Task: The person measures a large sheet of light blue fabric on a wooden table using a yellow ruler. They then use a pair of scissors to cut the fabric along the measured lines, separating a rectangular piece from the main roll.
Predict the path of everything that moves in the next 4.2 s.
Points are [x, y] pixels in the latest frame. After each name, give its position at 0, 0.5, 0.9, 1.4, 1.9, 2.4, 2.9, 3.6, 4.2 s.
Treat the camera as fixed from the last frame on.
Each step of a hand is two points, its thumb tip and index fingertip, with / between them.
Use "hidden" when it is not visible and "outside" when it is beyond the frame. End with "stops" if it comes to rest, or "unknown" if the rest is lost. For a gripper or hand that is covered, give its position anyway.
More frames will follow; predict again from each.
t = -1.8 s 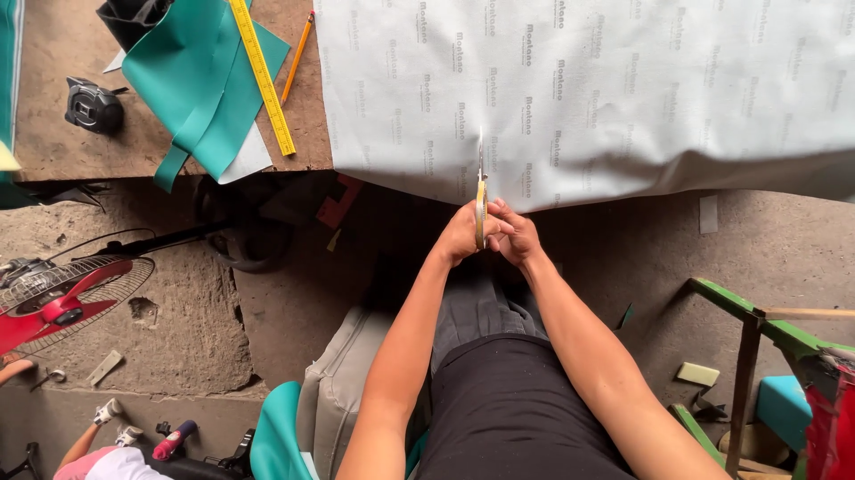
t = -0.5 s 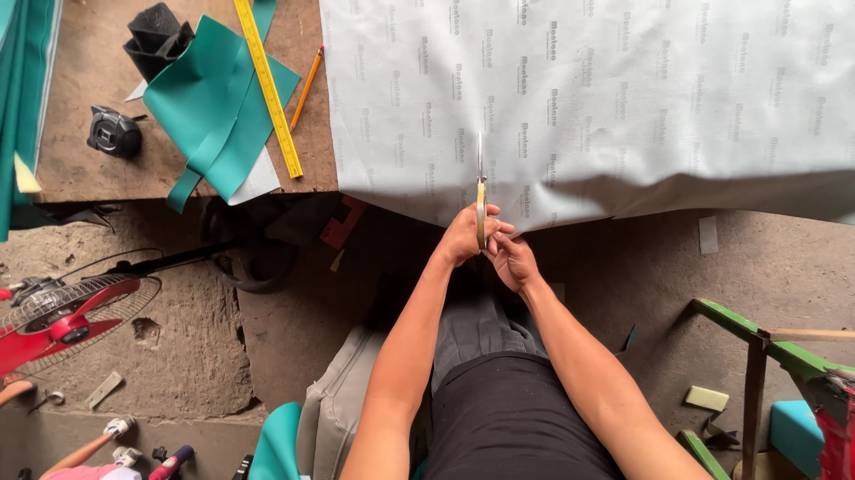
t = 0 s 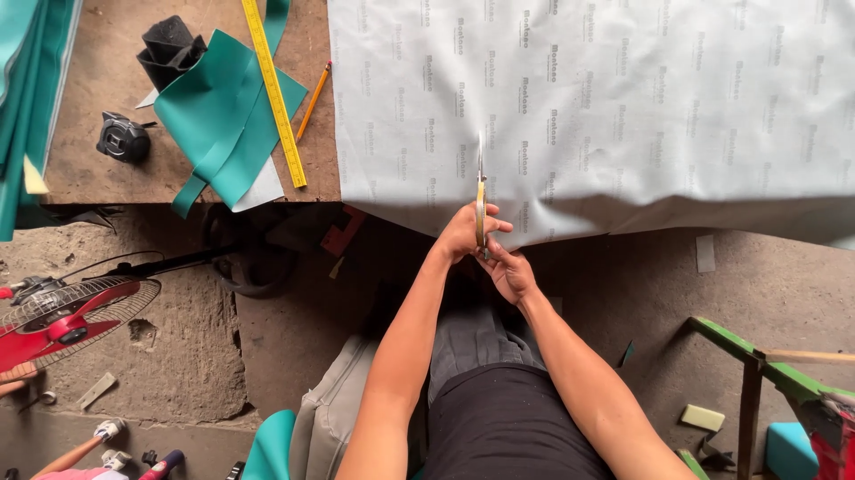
gold-handled scissors: [481, 195] [484, 186] [480, 191] [479, 185] [480, 177] [480, 161] [485, 155] [477, 152] [478, 151]
large light blue fabric sheet: [592, 113] outside [563, 67] [590, 83] [592, 77] [590, 71] [548, 51] [601, 68] [607, 66]
left hand: [497, 225]/[496, 212] [506, 209]/[497, 213] [499, 223]/[493, 224] [493, 217]/[493, 205] [493, 208]/[490, 198] [496, 194]/[493, 186] [502, 186]/[497, 178] [497, 187]/[491, 177] [491, 186]/[491, 177]
right hand: [491, 242]/[488, 237] [488, 244]/[491, 250] [505, 207]/[520, 210] [499, 202]/[523, 206] [502, 205]/[524, 209] [501, 203]/[523, 209] [503, 206]/[528, 210] [508, 218]/[501, 200] [510, 217]/[505, 203]

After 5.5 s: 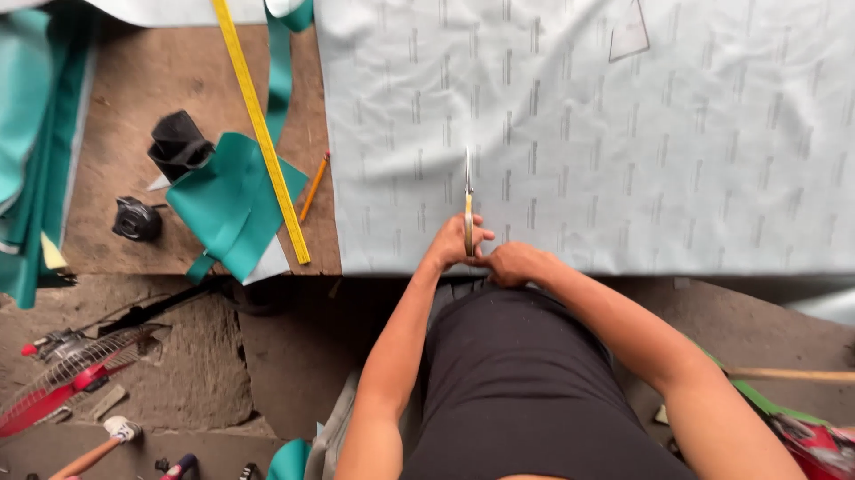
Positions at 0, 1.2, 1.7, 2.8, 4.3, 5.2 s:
gold-handled scissors: [469, 204] [467, 171] [467, 159] [465, 125] [466, 77] [465, 46]
large light blue fabric sheet: [592, 137] [596, 110] stops
left hand: [482, 237]/[482, 222] [478, 206]/[479, 193] [479, 191]/[479, 181] [475, 157]/[476, 146] [479, 108]/[478, 99] [482, 77]/[478, 72]
right hand: [490, 281]/[489, 273] [486, 270]/[458, 257] [486, 267]/[460, 257] [595, 89]/[630, 67] [603, 92]/[631, 71] [603, 92]/[632, 71]

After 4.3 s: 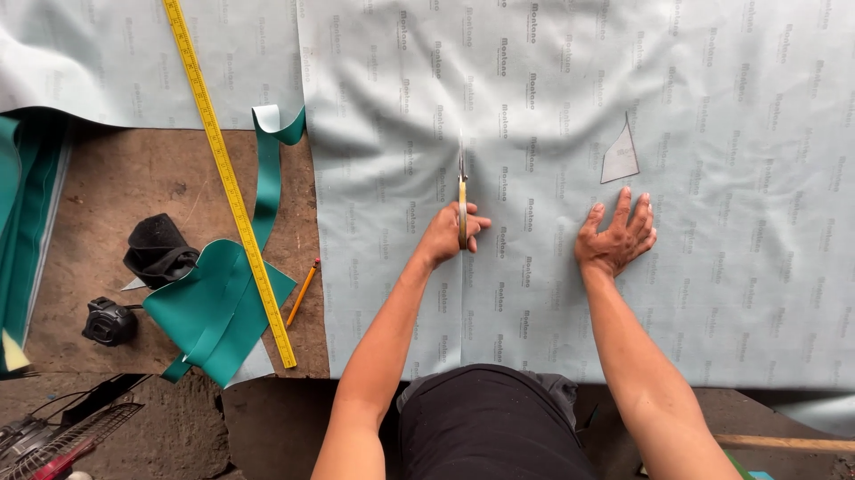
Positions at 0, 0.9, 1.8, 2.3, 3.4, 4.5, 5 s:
gold-handled scissors: [462, 193] [461, 163] [462, 137] [460, 119] [458, 82] [458, 45] [459, 24]
left hand: [475, 229]/[474, 212] [479, 197]/[474, 185] [475, 176]/[473, 162] [475, 153]/[472, 140] [472, 120]/[470, 107] [472, 84]/[470, 74] [472, 63]/[470, 57]

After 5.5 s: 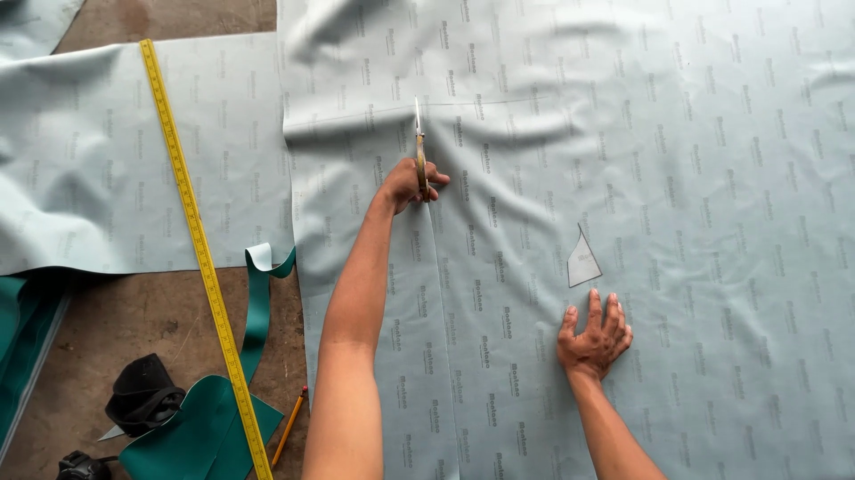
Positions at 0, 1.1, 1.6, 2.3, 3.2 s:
gold-handled scissors: [419, 148] [417, 117] [414, 105] [414, 85] [338, 448]
left hand: [433, 177]/[435, 176] [432, 146]/[435, 146] [420, 139]/[409, 135] [425, 113]/[419, 112] [361, 466]/[349, 471]
right hand: [571, 311]/[593, 292] [571, 310]/[593, 291] [571, 308]/[593, 289] [571, 306]/[593, 288] [590, 329]/[614, 306]

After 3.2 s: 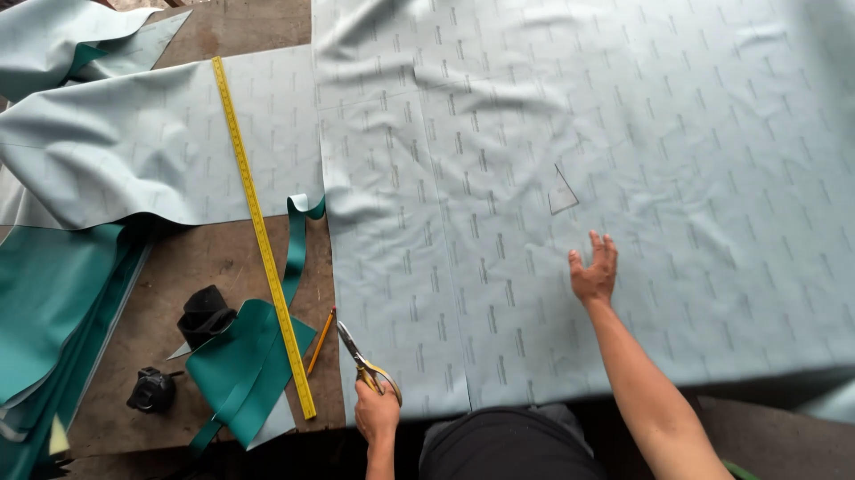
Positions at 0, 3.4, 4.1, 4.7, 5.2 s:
gold-handled scissors: [365, 365] [476, 457] [378, 412] outside outside
large light blue fabric sheet: [581, 197] [581, 197] [587, 183] [591, 199] [564, 201]
left hand: [384, 380]/[374, 387] [494, 456]/[486, 462] [396, 402]/[398, 414] outside outside
right hand: [576, 254]/[595, 234] outside/[820, 430] [717, 347]/[707, 369] [755, 369]/[750, 391] [751, 388]/[746, 409]

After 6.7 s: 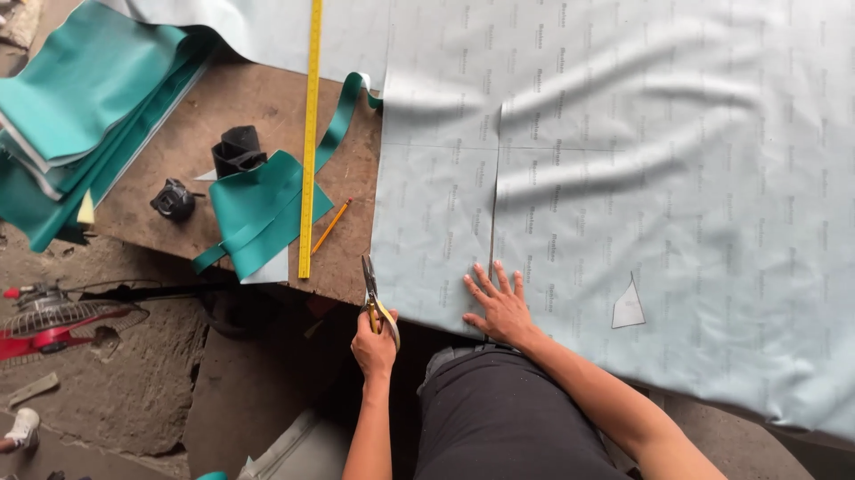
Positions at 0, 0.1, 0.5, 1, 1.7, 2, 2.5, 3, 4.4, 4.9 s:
gold-handled scissors: [375, 303] [387, 292] [480, 206] [503, 147] [502, 136] [501, 138] [501, 124] [502, 116] [504, 79] [505, 70]
left hand: [397, 311]/[384, 317] [409, 294]/[398, 304] [499, 223]/[496, 229] [521, 160]/[515, 176] [514, 156]/[510, 158] [512, 159]/[510, 161] [514, 145]/[511, 148] [512, 137]/[509, 140] [516, 104]/[515, 110] [516, 95]/[517, 102]
right hand: [464, 318]/[465, 279] [468, 319]/[465, 281] [507, 257]/[520, 225] [520, 262]/[538, 233] [565, 179]/[591, 162] stops

